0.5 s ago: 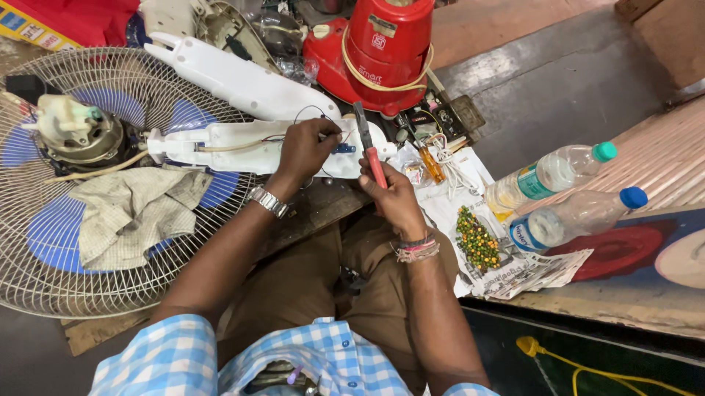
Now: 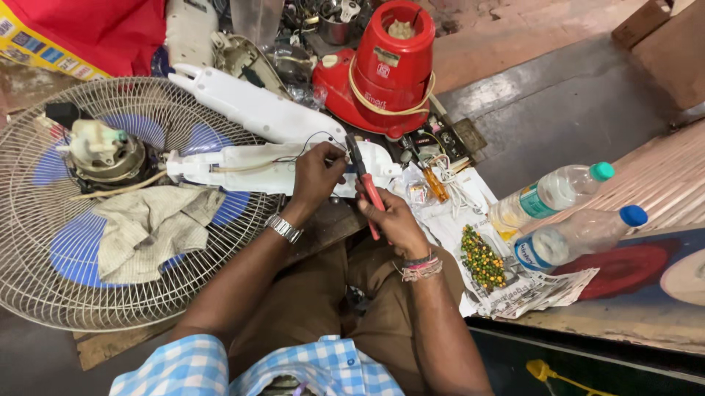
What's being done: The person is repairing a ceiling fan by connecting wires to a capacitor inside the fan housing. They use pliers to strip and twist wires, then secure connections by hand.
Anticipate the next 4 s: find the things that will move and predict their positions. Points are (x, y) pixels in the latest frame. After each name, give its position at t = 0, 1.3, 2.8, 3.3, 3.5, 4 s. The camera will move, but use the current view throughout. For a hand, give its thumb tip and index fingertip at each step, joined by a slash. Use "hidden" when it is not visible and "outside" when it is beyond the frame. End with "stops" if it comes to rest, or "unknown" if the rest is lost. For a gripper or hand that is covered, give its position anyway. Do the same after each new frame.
red-handled pliers: (365, 179) (353, 173) (359, 184) (399, 168) (425, 163) (400, 169)
left hand: (344, 158)/(343, 156) (334, 161)/(337, 157) (339, 160)/(343, 158) (338, 159)/(340, 157) (331, 166)/(336, 158) (319, 178)/(322, 165)
right hand: (360, 204)/(358, 189) (348, 203)/(352, 197) (359, 198)/(353, 196) (400, 188)/(396, 178) (416, 189)/(423, 178) (396, 189)/(399, 178)

